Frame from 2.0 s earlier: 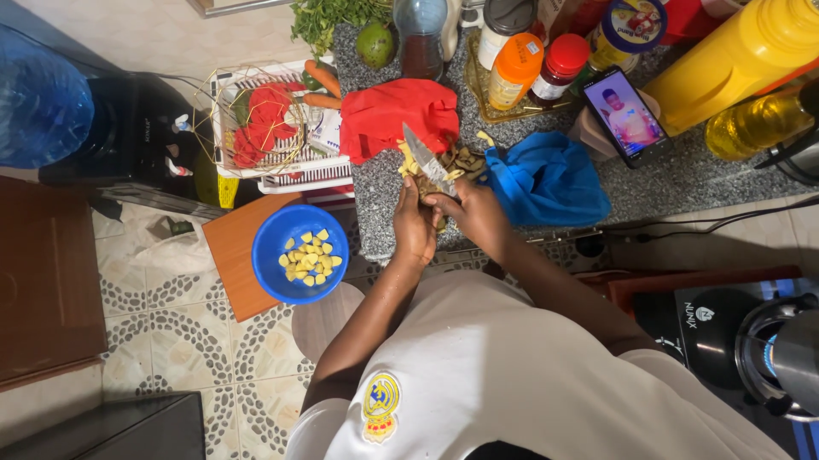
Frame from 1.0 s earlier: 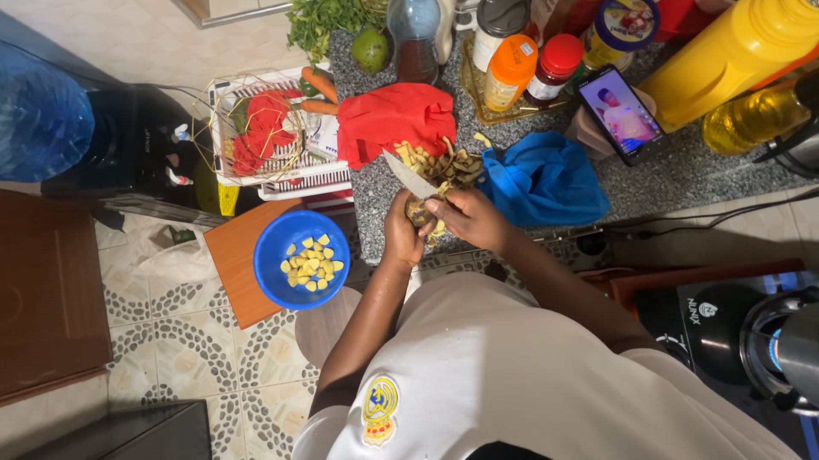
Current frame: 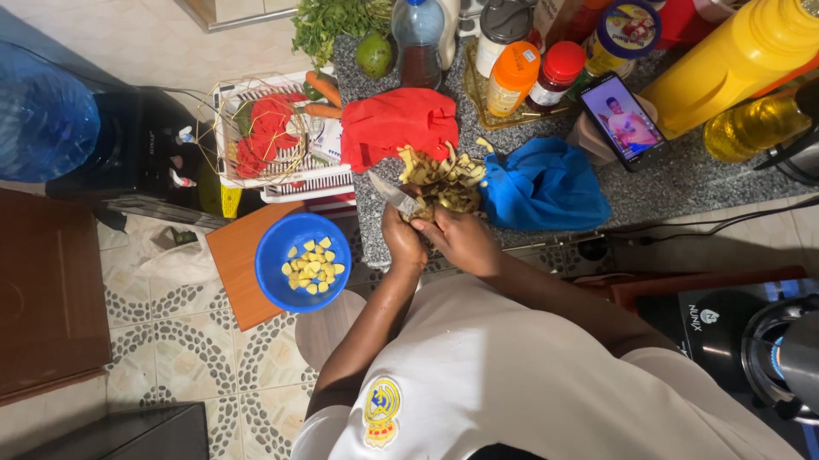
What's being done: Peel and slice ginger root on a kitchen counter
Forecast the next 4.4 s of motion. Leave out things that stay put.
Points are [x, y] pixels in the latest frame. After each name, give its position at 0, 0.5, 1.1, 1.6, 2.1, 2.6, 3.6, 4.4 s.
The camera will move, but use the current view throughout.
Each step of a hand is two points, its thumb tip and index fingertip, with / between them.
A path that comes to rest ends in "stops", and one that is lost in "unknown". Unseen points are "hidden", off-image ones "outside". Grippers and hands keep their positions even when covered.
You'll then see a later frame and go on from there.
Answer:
kitchen knife with white handle: [407, 204] [412, 195] [437, 187] [419, 200] [402, 209] [437, 188] [412, 198] [418, 195]
potato-like ginger piece: [417, 212] [409, 205] [422, 208] [414, 213] [413, 203] [414, 201] stops
left hand: [396, 198]/[414, 192] [387, 182]/[405, 184] [412, 186]/[423, 186] [401, 192]/[409, 184] [385, 194]/[402, 188] [389, 184]/[416, 180] [391, 183]/[408, 180] [397, 188]/[413, 186]
right hand: [418, 226]/[435, 217] [430, 198]/[433, 233] [418, 218]/[432, 213] [421, 215]/[439, 227] [415, 226]/[432, 234] [449, 173]/[449, 222] [420, 209]/[438, 221] [423, 211]/[439, 196]

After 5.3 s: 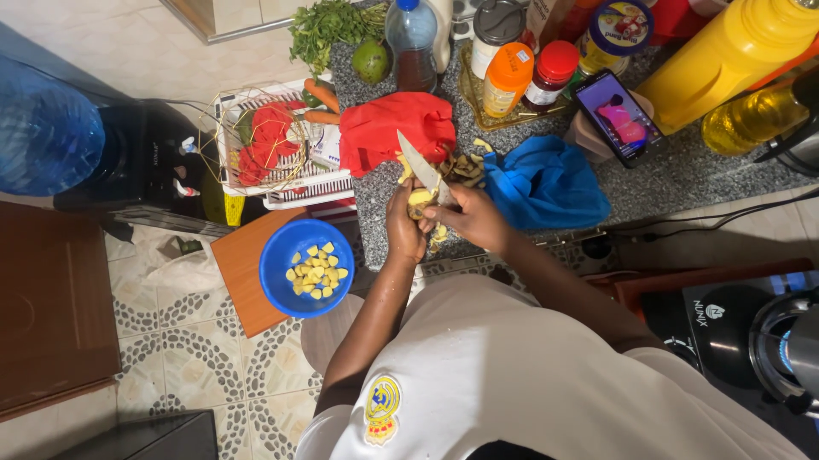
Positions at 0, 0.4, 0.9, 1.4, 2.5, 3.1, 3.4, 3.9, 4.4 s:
kitchen knife with white handle: [434, 183] [426, 187] [411, 192] [412, 194] [421, 192] [420, 190] [436, 186] [426, 194] [445, 173]
left hand: [407, 181]/[424, 186] [396, 187]/[416, 189] [387, 188]/[405, 193] [390, 187]/[410, 193] [398, 189]/[415, 184] [382, 187]/[401, 179] [381, 184]/[423, 181] [386, 178]/[414, 174] [394, 177]/[426, 178]
right hand: [420, 205]/[424, 205] [420, 208]/[432, 222] [417, 202]/[434, 229] [410, 213]/[426, 209] [407, 209]/[435, 216] [439, 194]/[439, 221] [421, 213]/[430, 207] [412, 209]/[430, 216] [446, 186]/[447, 203]

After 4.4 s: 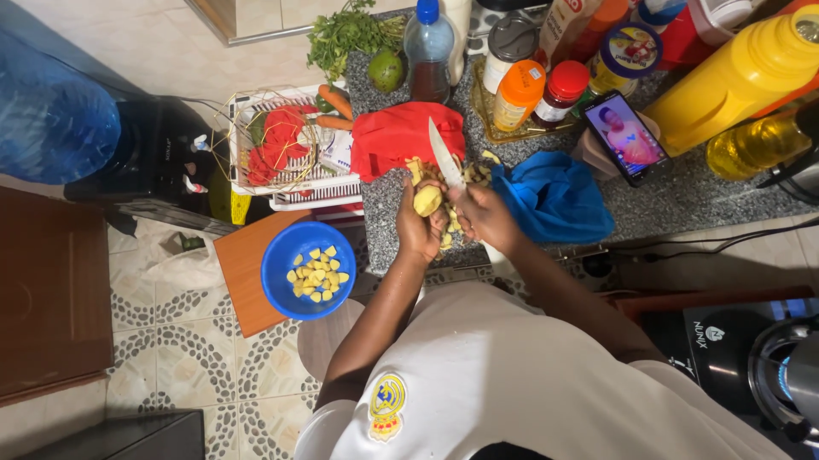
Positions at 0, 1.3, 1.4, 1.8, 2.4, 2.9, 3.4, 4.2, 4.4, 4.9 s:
kitchen knife with white handle: [456, 180] [452, 185] [454, 186] [461, 180] [443, 191] [437, 202] [411, 213] [475, 184] [470, 181] [460, 191]
potato-like ginger piece: [427, 199] [421, 197] [422, 200] [423, 202] [430, 207] [430, 212] [424, 216] [436, 201] [451, 205] [452, 212]
left hand: [404, 181]/[436, 184] [409, 184]/[421, 182] [412, 186]/[426, 186] [413, 184]/[434, 188] [412, 187]/[432, 193] [403, 172]/[439, 173] [395, 192]/[426, 203] [423, 183]/[443, 194] [443, 190]/[451, 193] [444, 192]/[451, 201]
right hand: [456, 192]/[456, 209] [474, 174]/[462, 219] [470, 174]/[458, 220] [445, 198]/[462, 179] [424, 218]/[446, 194] [418, 226]/[435, 212] [421, 222]/[441, 243] [472, 190]/[472, 210] [443, 220]/[461, 193] [445, 225]/[458, 200]

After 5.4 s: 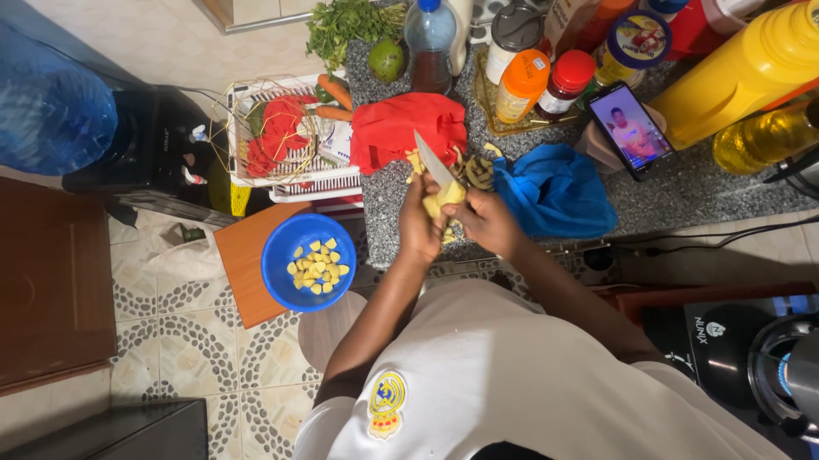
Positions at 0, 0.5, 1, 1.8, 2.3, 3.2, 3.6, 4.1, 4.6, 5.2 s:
kitchen knife with white handle: [447, 183] [417, 219] [466, 175] [461, 184] [450, 192] [426, 221] [482, 211] [593, 158] [537, 180] [530, 187]
potato-like ginger piece: [445, 198] [420, 189] [429, 202] [449, 206] [447, 213] [432, 223] [344, 256] [307, 267] hidden hidden
left hand: [418, 174]/[439, 176] [403, 179]/[423, 171] [410, 181]/[441, 190] [437, 168]/[457, 182] [440, 188]/[450, 188] [414, 197]/[442, 198] [329, 245]/[335, 238] [289, 264]/[299, 260] [488, 208]/[493, 190] [507, 221]/[504, 189]
right hand: [443, 208]/[453, 219] [430, 213]/[444, 244] [445, 199]/[461, 197] [443, 224]/[462, 200] [434, 227]/[454, 211] [436, 212]/[460, 253] [491, 194]/[491, 238] [591, 161]/[596, 180] [530, 206]/[542, 189] [525, 224]/[537, 194]

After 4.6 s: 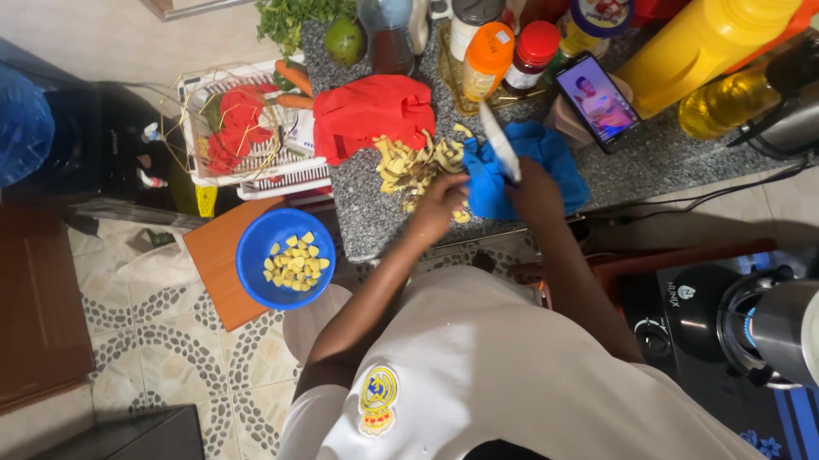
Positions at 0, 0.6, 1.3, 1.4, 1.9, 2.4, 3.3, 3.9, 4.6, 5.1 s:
kitchen knife with white handle: [509, 160] [502, 167] [469, 152] [453, 158] [425, 180] [424, 180] [397, 192] [429, 169] [412, 172] [401, 178]
potato-like ginger piece: hidden hidden [436, 188] [427, 188] [412, 196] [410, 201] [397, 198] [393, 190] stops
left hand: [462, 192]/[465, 174] [482, 204]/[477, 171] [425, 165]/[452, 175] [412, 159]/[443, 172] [395, 167]/[408, 153] [380, 180]/[409, 182] [371, 176]/[380, 156] [380, 159]/[390, 158] [374, 166]/[394, 162] [370, 166]/[382, 153]
right hand: [504, 186]/[515, 168] [500, 205]/[510, 174] [469, 177]/[474, 163] [467, 176]/[458, 186] [406, 212]/[424, 185] [407, 217]/[422, 179] [404, 199]/[423, 224] [421, 167]/[435, 199] [404, 195]/[412, 179] [398, 190]/[409, 172]

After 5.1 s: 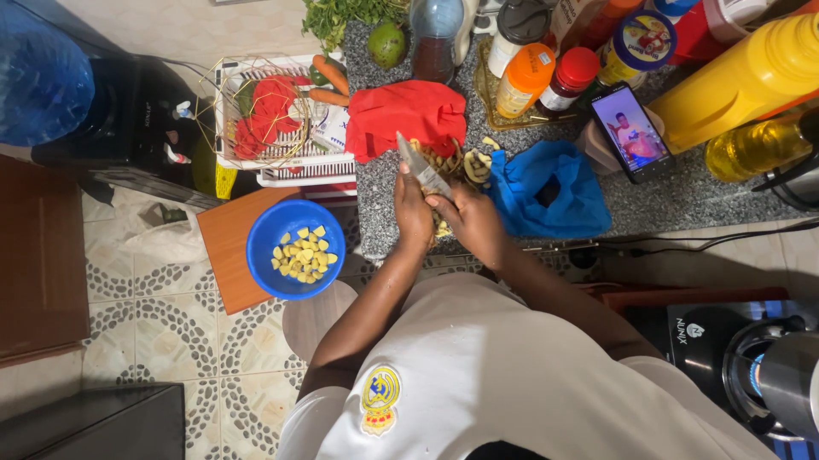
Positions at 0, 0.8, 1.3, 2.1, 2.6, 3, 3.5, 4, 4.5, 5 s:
kitchen knife with white handle: [431, 181] [444, 179] [429, 184] [417, 199] [416, 196] [451, 178] [441, 177] [421, 188] [413, 176] [379, 187]
potato-like ginger piece: [429, 192] [429, 198] [422, 201] [421, 208] [423, 205] [420, 194] [426, 201] [416, 201] [403, 194] [372, 204]
left hand: [404, 166]/[416, 155] [407, 162]/[434, 172] [390, 170]/[424, 172] [389, 188]/[414, 182] [396, 176]/[417, 173] [410, 173]/[427, 179] [413, 171]/[430, 184] [396, 170]/[416, 175] [383, 167]/[393, 178] [351, 172]/[363, 177]
right hand: [428, 193]/[440, 177] [431, 200]/[450, 212] [428, 201]/[449, 218] [424, 222]/[442, 216] [429, 199]/[439, 239] [458, 177]/[458, 212] [427, 214]/[446, 191] [419, 204]/[435, 210] [394, 215]/[420, 187] [373, 218]/[394, 220]

